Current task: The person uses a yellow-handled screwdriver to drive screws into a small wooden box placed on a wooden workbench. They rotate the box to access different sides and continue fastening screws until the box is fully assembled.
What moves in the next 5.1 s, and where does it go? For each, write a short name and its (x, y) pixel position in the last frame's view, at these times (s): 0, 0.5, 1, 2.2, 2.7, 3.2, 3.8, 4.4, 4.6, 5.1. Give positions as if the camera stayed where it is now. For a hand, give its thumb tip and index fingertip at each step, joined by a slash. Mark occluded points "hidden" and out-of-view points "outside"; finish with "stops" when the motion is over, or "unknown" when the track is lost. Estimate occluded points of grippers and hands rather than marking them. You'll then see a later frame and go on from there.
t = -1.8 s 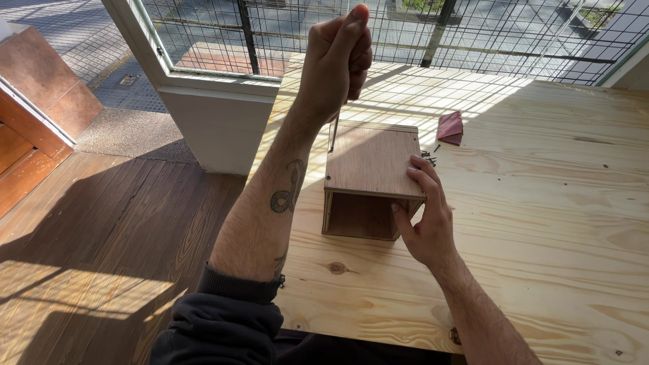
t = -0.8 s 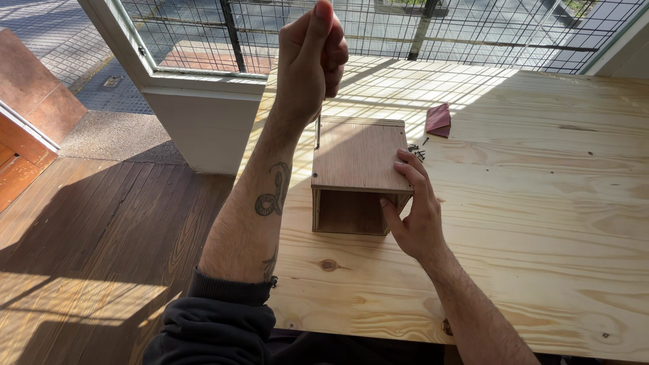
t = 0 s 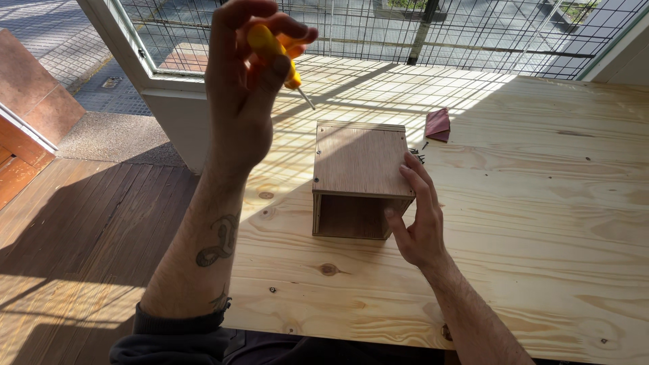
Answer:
small wooden box: (360, 179) (360, 179) (361, 179) (339, 167) (353, 167) (347, 165) (365, 171) (364, 171) (361, 171) (359, 172)
yellow-handled screwdriver: (285, 71) (447, 207) (468, 182) (419, 168) (454, 139) (382, 149) (331, 173) (331, 177) (351, 161) (377, 152)
small black screw: hidden hidden hidden hidden hidden (361, 162) (344, 166) (328, 171) (322, 173) (322, 173)
left hand: (286, 53)/(273, 16) (424, 256)/(421, 267) (353, 185)/(354, 191) (367, 208)/(350, 218) (327, 183)/(329, 204) (304, 169)/(318, 188) (346, 186)/(345, 186) (345, 192)/(340, 190) (324, 183)/(327, 166) (338, 200)/(318, 138)
right hand: (390, 206)/(402, 169) (454, 216)/(412, 213) (451, 181)/(451, 178) (410, 167)/(417, 163) (435, 140)/(438, 136) (367, 155)/(365, 144) (332, 176)/(322, 171) (329, 180)/(319, 167) (338, 164)/(339, 135) (364, 162)/(366, 137)

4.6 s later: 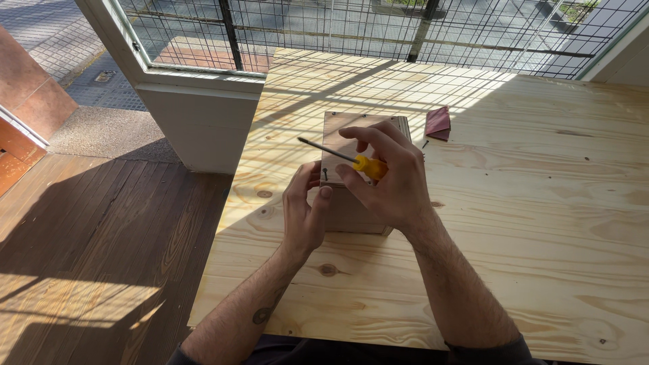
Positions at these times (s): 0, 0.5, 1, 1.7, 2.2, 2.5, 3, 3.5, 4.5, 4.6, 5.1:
yellow-handled screwdriver: (357, 162) (385, 154) (235, 120) (298, 103) (329, 87) (327, 108) (320, 107) (324, 108) (321, 106) (323, 106) (326, 112)
left hand: (328, 184)/(330, 167) (346, 204)/(324, 139) (144, 58)/(174, 63) (275, 45)/(292, 55) (354, 51)/(366, 45) (318, 48)/(343, 49) (308, 57)/(329, 32) (314, 65)/(344, 35) (307, 51)/(337, 28) (318, 43)/(337, 39) (320, 73)/(346, 63)
right hand: (343, 165)/(345, 136) (372, 164)/(373, 139) (382, 147)/(385, 130) (370, 155)/(370, 132) stops

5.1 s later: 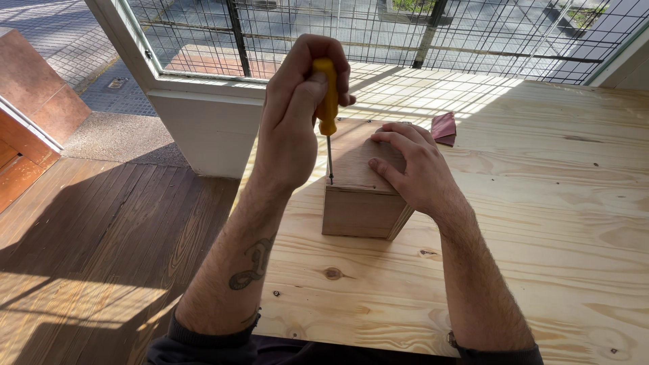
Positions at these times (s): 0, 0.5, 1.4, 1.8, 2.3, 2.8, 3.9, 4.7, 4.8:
yellow-handled screwdriver: (328, 120) (326, 114) (332, 100) (327, 113) (325, 139) hidden (336, 119) (328, 165) (327, 171)
left hand: (321, 82)/(346, 73) (327, 21)/(334, 66) (319, 38)/(342, 71) (315, 26)/(353, 66) (290, 39)/(308, 90) (352, 41)/(342, 99) (342, 30)/(366, 78) (331, 44)/(345, 82) (346, 39)/(351, 84)

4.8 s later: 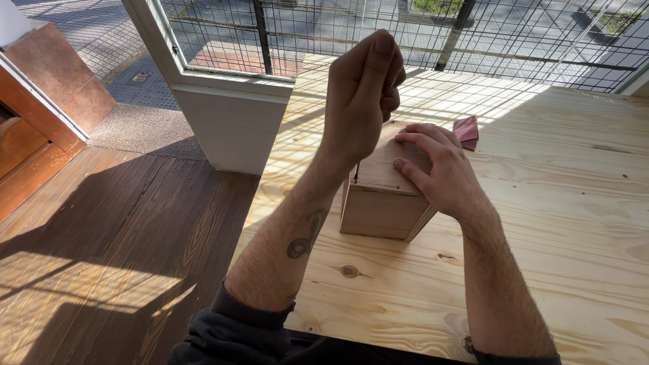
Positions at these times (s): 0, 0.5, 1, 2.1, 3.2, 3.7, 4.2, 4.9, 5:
yellow-handled screwdriver: (358, 167) (362, 141) (365, 115) (367, 130) hidden hidden (371, 128) (358, 129) (366, 118)
left hand: (388, 38)/(387, 83) (347, 41)/(367, 63) (378, 25)/(387, 70) (362, 30)/(359, 86) (372, 45)/(368, 97) (405, 44)/(417, 84) (386, 46)/(384, 94) (351, 30)/(356, 85) (377, 31)/(383, 79)

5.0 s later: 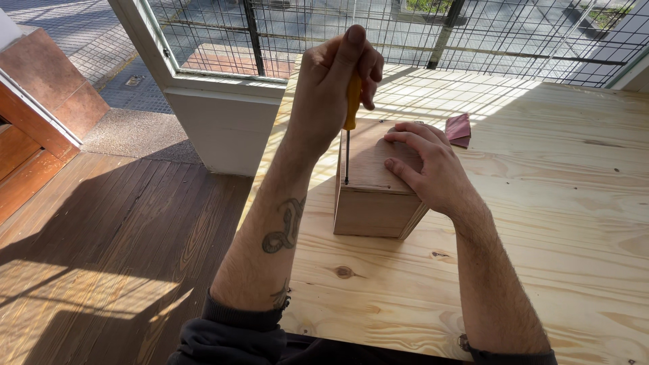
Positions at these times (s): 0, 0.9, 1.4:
yellow-handled screwdriver: (351, 118) (346, 176) (345, 172)
left hand: (357, 30)/(367, 78) (363, 42)/(364, 89) (344, 42)/(362, 73)

